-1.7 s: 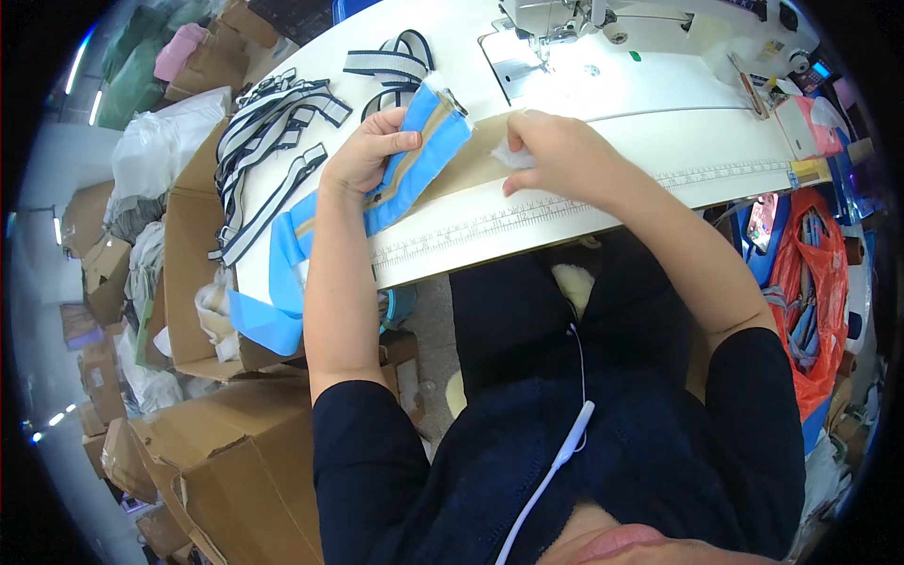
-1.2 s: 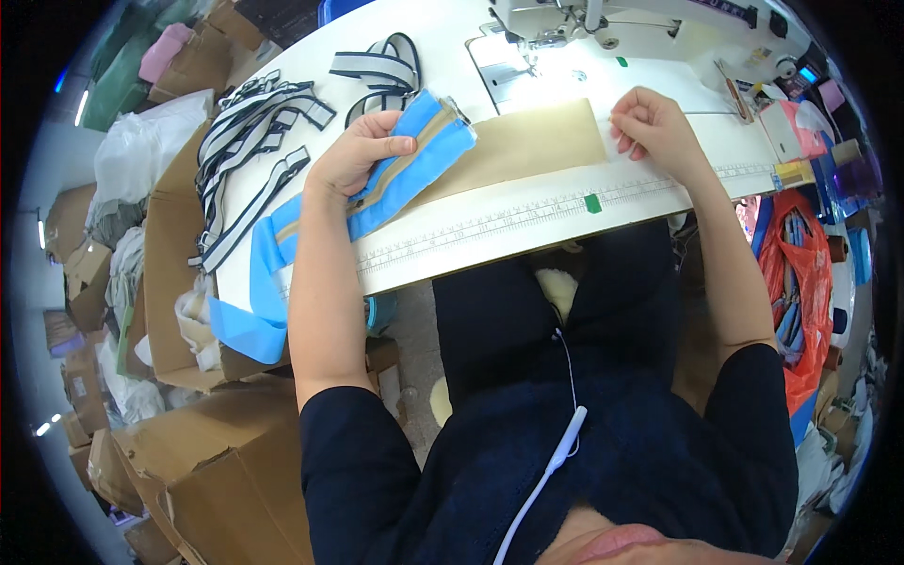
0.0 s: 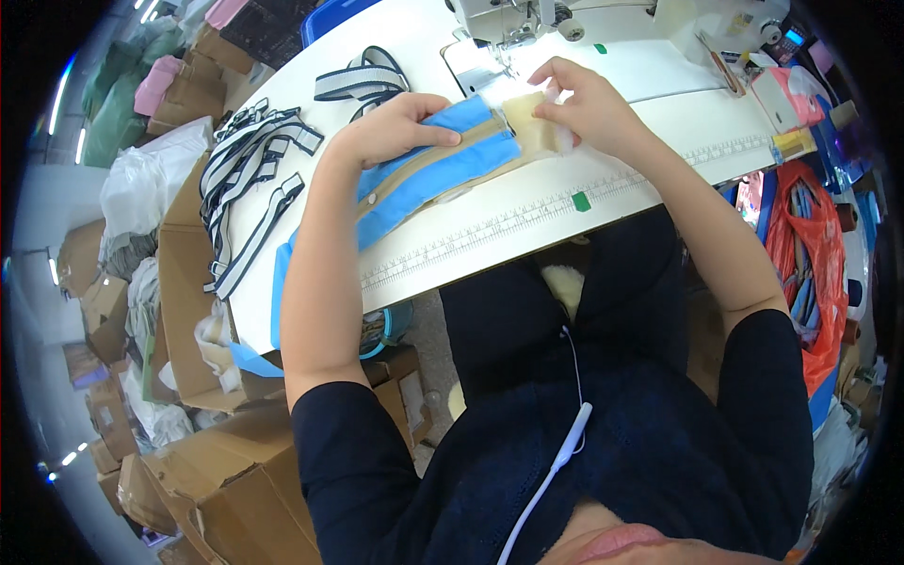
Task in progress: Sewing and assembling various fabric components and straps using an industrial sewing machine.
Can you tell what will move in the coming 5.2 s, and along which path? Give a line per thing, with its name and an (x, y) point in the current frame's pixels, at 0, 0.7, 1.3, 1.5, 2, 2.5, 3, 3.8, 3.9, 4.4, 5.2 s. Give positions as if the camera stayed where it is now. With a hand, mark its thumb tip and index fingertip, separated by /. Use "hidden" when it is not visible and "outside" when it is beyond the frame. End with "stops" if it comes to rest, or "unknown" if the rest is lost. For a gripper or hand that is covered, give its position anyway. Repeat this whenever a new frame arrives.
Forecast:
blue fabric panel with tan zipper: (424, 169) (414, 162) (396, 159) (363, 130) (451, 153) (456, 147) (456, 145) (454, 143) (459, 145) (461, 161) (471, 170)
beige fabric strip with white padding: (525, 134) (513, 141) (487, 153) (461, 151) (461, 181) (468, 168) (469, 168) (469, 166) (478, 163) (495, 177) hidden
left hand: (459, 143)/(460, 132) (445, 137)/(445, 124) (418, 125)/(423, 107) (370, 91)/(391, 69) (495, 135)/(492, 125) (502, 135)/(491, 124) (497, 137)/(484, 122) (497, 136)/(483, 107) (499, 136)/(483, 108) (506, 128)/(485, 115) (498, 121)/(492, 117)
right hand: (537, 112)/(535, 95) (545, 145)/(544, 132) (525, 157)/(511, 121) (532, 153)/(515, 119) (538, 153)/(525, 115) (561, 132)/(516, 82) (538, 136)/(516, 90) (539, 140)/(521, 88) (541, 139)/(528, 94) (554, 153)/(538, 134) unknown

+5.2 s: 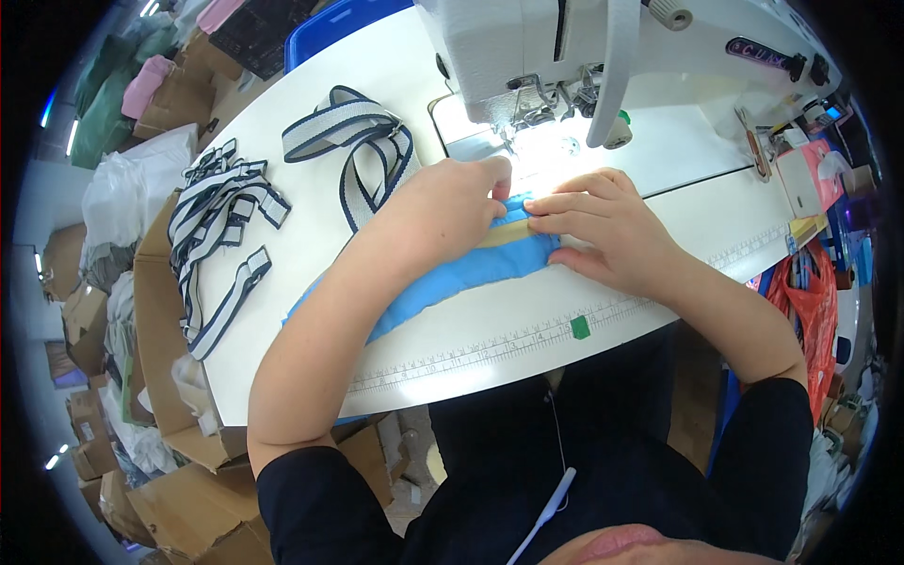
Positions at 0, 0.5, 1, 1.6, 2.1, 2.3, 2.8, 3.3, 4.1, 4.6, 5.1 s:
blue fabric panel with tan zipper: (459, 268) (457, 272) (375, 279) (371, 285) (398, 254) (392, 258) (390, 261) (336, 343) (436, 260) (361, 284) (364, 287)
left hand: (493, 210)/(487, 201) (491, 211)/(480, 208) (518, 253)/(516, 222) (530, 258)/(515, 224) (334, 450)/(343, 440) (430, 430)/(434, 406) (402, 441)/(410, 427) (55, 379)/(54, 328) (526, 222)/(527, 182) (509, 218)/(516, 204) (519, 248)/(522, 223)

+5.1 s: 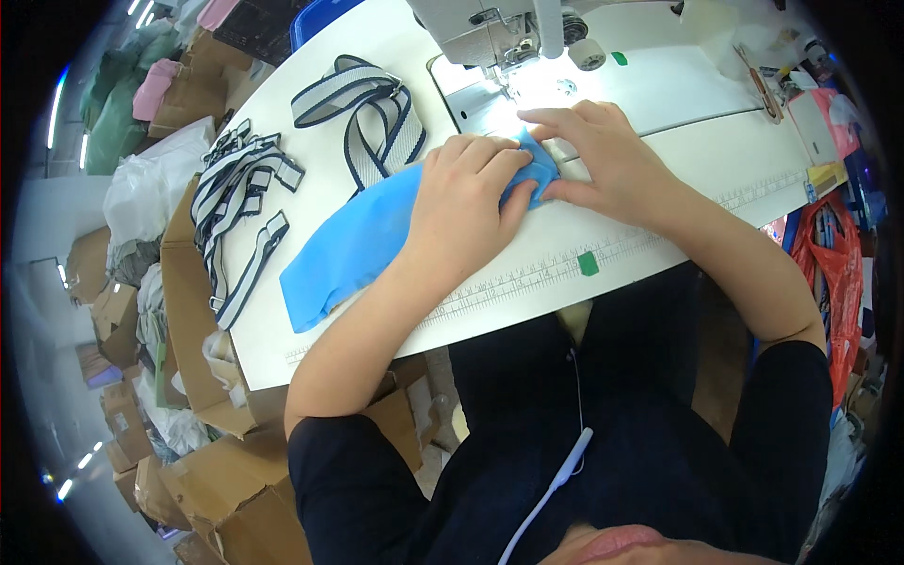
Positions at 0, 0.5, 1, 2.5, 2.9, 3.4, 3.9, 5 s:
blue fabric panel with tan zipper: (374, 233) (376, 229) (377, 230) (368, 237) (362, 195) (363, 179) stops
left hand: (526, 188)/(526, 162) (526, 193)/(528, 165) (526, 194)/(532, 162) (528, 197)/(529, 159) (518, 154)/(520, 126) (516, 142)/(515, 112) (515, 146)/(515, 117) (516, 143)/(511, 125)
right hand: (547, 189)/(524, 116) (555, 195)/(549, 152) (557, 199)/(546, 151) (564, 194)/(544, 149) (548, 154)/(536, 117) (547, 146)/(538, 109) (544, 150)/(541, 112) (576, 128)/(548, 132)

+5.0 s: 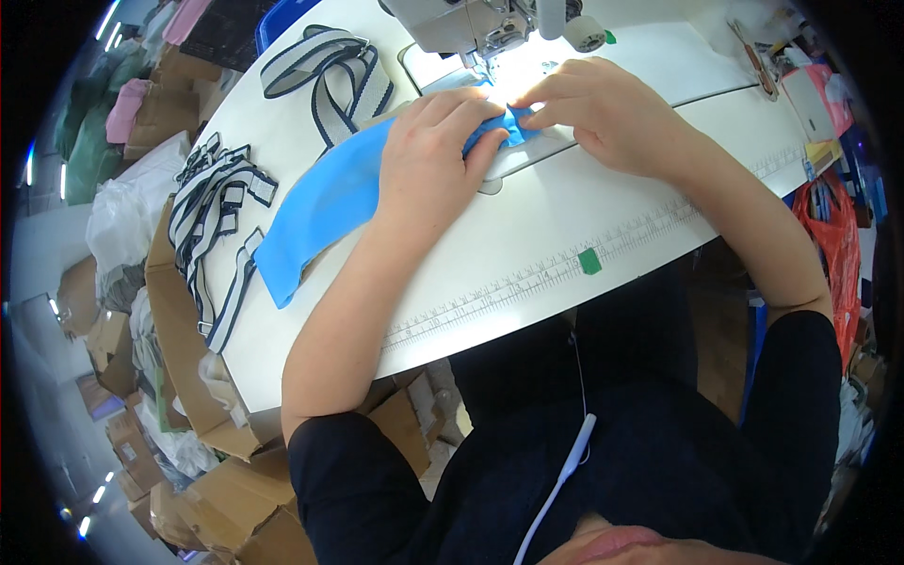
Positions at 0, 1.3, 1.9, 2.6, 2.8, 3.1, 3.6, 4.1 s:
blue fabric panel with tan zipper: (339, 195) (336, 190) (337, 186) (329, 177) (332, 174) (328, 173) (325, 171) (321, 159)
left hand: (500, 136)/(494, 118) (494, 125)/(486, 106) (489, 118)/(479, 98) (481, 110)/(473, 87) (486, 108)/(475, 83) (490, 112)/(471, 85) (477, 104)/(467, 79) (471, 91)/(456, 69)
right hand: (563, 116)/(534, 121) (573, 130)/(534, 123) (578, 122)/(534, 112) (571, 118)/(519, 109) (577, 104)/(524, 101) (573, 96)/(524, 100) (568, 99)/(523, 96) (570, 81)/(513, 75)

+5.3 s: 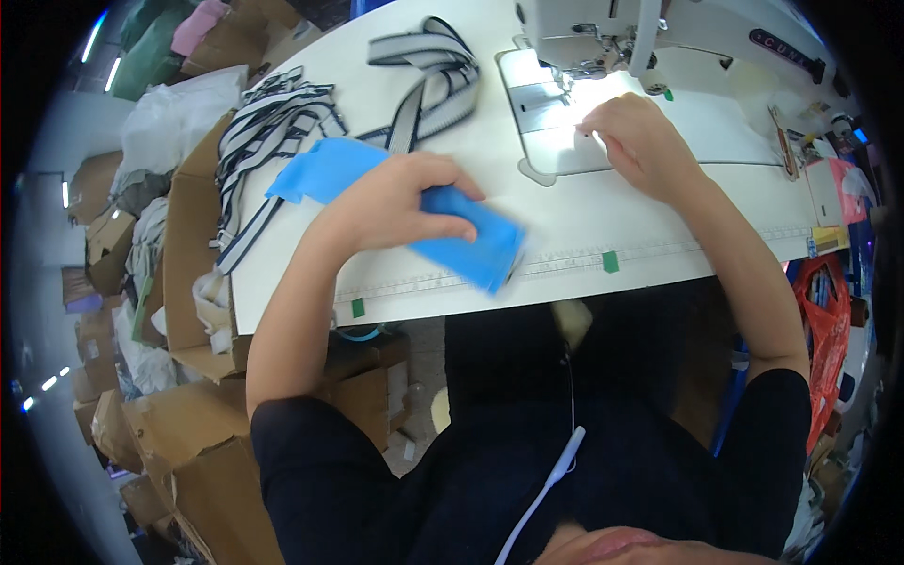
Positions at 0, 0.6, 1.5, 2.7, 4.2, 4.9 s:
blue fabric panel with tan zipper: (431, 219) (388, 266) (169, 268) hidden (443, 181) (441, 156)
beige fabric strip with white padding: hidden hidden (454, 405) (493, 258) (602, 212) (569, 233)
grey and navy striped strap: (431, 78) (428, 243) (362, 369) (460, 386) (423, 322) (431, 308)
left hand: (464, 220)/(468, 186) (350, 180)/(323, 172) (193, 281)/(137, 227) (450, 243)/(453, 172) (560, 204)/(580, 162) (542, 173)/(580, 150)
right hand: (610, 135)/(584, 124) (462, 301)/(461, 226) (588, 345)/(410, 205) (679, 376)/(410, 70) (741, 200)/(688, 165) (572, 171)/(563, 152)

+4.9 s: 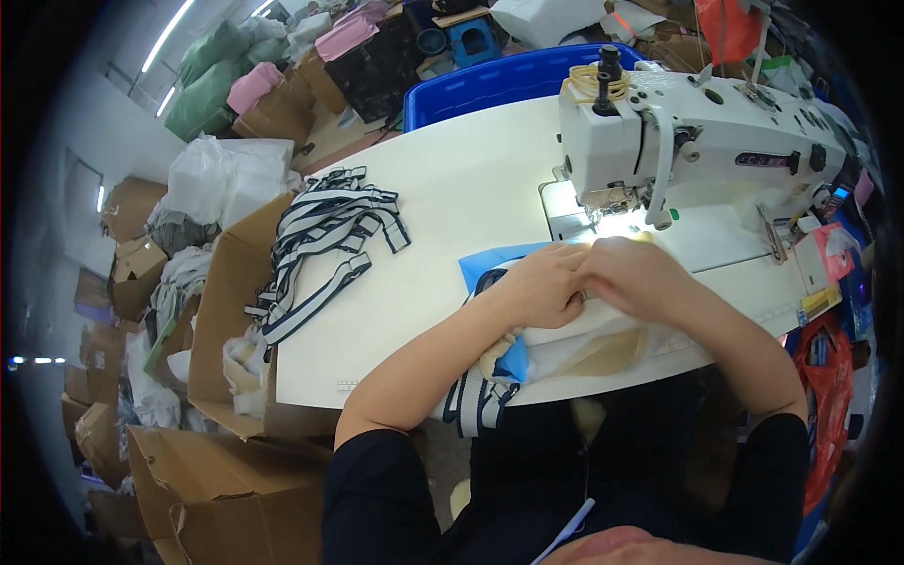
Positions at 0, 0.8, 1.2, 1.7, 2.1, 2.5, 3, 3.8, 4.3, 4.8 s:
blue fabric panel with tan zipper: (494, 275) (502, 345) (499, 351) (498, 349) (503, 346) (503, 349) (502, 349) (509, 353) (510, 361) (510, 365)
beige fabric strip with white padding: (593, 342) (604, 348) (607, 351) (602, 347) (602, 346) (599, 346) (601, 346) (602, 340) (615, 344) (612, 346)
left hand: (573, 293)/(603, 273) (583, 260)/(587, 245) (583, 254)/(586, 234) (566, 251)/(586, 230) (563, 246)/(586, 226) (569, 238)/(594, 235) (574, 252)/(583, 226) (566, 250)/(582, 249) (588, 276)/(595, 266) (586, 279)/(595, 272)
right hand: (597, 292)/(591, 277) (609, 265)/(614, 249) (619, 243)/(610, 237) (619, 237)/(617, 234) (622, 235)/(620, 228) (622, 241)/(618, 234) (621, 226)/(619, 224) (623, 257)/(615, 247) (631, 285)/(619, 276) (640, 288)/(617, 285)

